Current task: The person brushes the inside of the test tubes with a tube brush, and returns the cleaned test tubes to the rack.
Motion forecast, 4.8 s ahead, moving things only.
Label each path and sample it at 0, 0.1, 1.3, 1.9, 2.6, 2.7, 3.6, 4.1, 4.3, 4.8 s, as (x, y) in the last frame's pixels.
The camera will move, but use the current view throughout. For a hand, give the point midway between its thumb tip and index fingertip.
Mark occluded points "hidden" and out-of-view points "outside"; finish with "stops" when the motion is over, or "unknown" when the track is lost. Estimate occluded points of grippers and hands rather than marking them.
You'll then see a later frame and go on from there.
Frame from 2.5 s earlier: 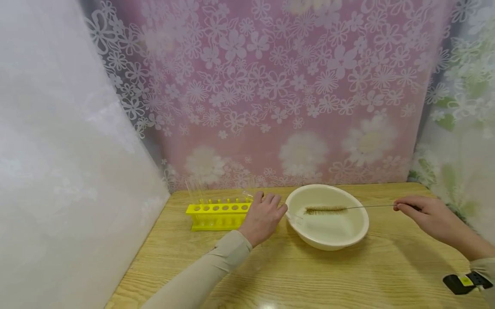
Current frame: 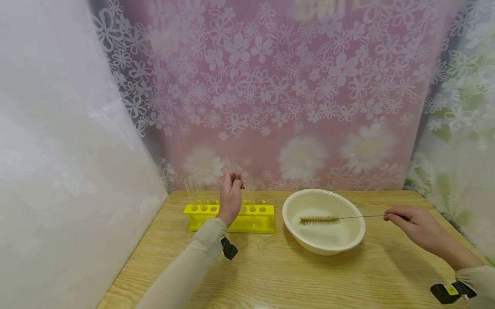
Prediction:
clear glass test tube: (236, 179) (236, 179) (236, 197) stops
left hand: (246, 178) (246, 178) (254, 198) (253, 200) (245, 202) (243, 203) (213, 204) (206, 202) stops
right hand: (389, 213) (389, 213) (388, 215) (385, 216) (381, 219) (381, 220) (382, 220) (383, 217) (385, 216) (388, 212)

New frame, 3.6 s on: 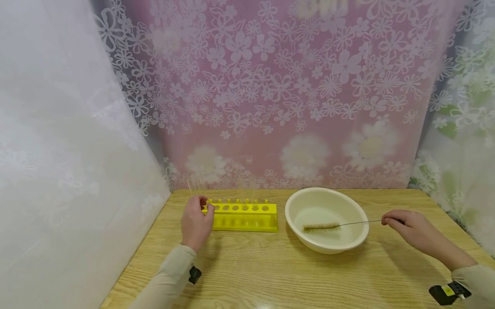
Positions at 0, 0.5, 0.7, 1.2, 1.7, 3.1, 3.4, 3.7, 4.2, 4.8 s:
wire tube brush: (343, 225) (344, 223) (344, 222) (344, 218) (346, 217) (349, 214) (349, 212) (350, 211) (352, 210) (354, 209)
clear glass test tube: (202, 197) (201, 199) (201, 199) (201, 198) (200, 195) (202, 181) (217, 183) (237, 194) (263, 213) (273, 218)
left hand: (215, 202) (209, 201) (209, 201) (210, 200) (210, 195) (212, 180) (229, 186) (249, 197) (278, 212) (289, 216)
right hand: (386, 219) (387, 216) (389, 214) (392, 211) (393, 210) (398, 208) (398, 207) (398, 205) (401, 204) (408, 205)

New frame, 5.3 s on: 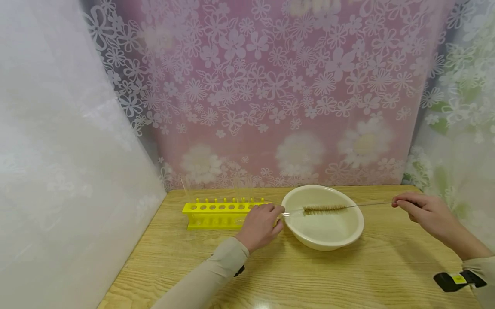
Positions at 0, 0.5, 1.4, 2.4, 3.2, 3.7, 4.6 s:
wire tube brush: (348, 207) (349, 209) (346, 212) (320, 216) (297, 220) stops
clear glass test tube: (271, 216) (273, 217) (274, 218) (283, 220) stops
left hand: (287, 214) (289, 215) (291, 217) (297, 221) (306, 221) stops
right hand: (399, 202) (399, 203) (395, 203) (365, 206) (335, 215) (331, 215) (341, 223)

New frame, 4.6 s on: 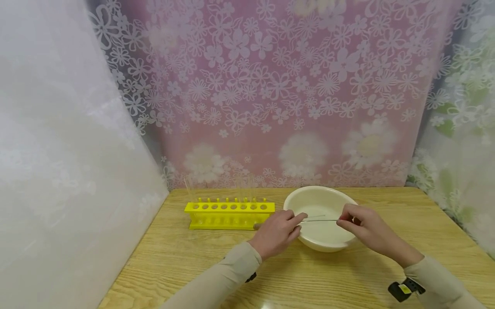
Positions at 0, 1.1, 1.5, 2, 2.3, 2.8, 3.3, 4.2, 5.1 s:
left hand: (309, 221) (300, 220) (300, 221) stops
right hand: (344, 224) (338, 224) (338, 226) (338, 225) (338, 220) (334, 218) (338, 223) stops

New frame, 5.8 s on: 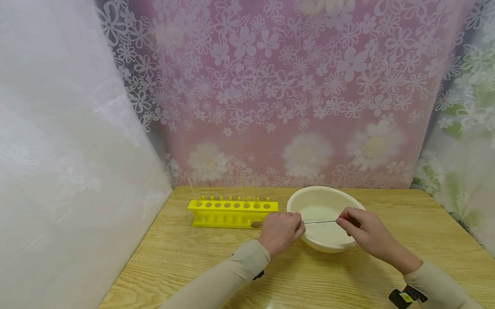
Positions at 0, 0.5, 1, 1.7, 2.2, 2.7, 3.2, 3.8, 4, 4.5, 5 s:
wire tube brush: (297, 223) (296, 223) (295, 223) (294, 226) (296, 224) (314, 222) (326, 220) (330, 217) (319, 219) (292, 221) (293, 222)
clear glass test tube: (288, 222) (287, 223) (285, 223) (285, 225) (285, 223) (278, 224) (278, 223) (270, 223) (274, 223) (284, 222) (283, 222)
left hand: (302, 225) (303, 226) (300, 225) (298, 227) (297, 225) (293, 226) (289, 225) (282, 223) (287, 224) (296, 223) (296, 224)
right hand: (342, 224) (344, 225) (336, 222) (337, 234) (343, 231) (362, 225) (375, 221) (377, 215) (366, 216) (333, 223) (336, 225)

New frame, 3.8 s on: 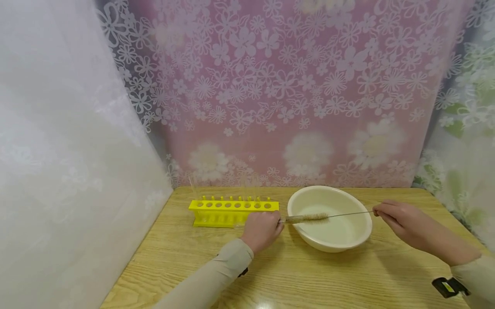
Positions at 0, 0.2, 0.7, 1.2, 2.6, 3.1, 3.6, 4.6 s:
wire tube brush: (330, 216) (320, 218) (293, 221) (293, 222) (326, 216) (298, 221) (291, 223) (312, 220)
clear glass test tube: (271, 222) (275, 222) (284, 222) (284, 222) (270, 222) (280, 222) (283, 223) (272, 225)
left hand: (282, 223) (287, 223) (297, 223) (296, 223) (282, 222) (294, 222) (296, 222) (286, 225)
right hand: (378, 214) (366, 215) (334, 222) (336, 225) (371, 214) (340, 222) (331, 226) (357, 218)

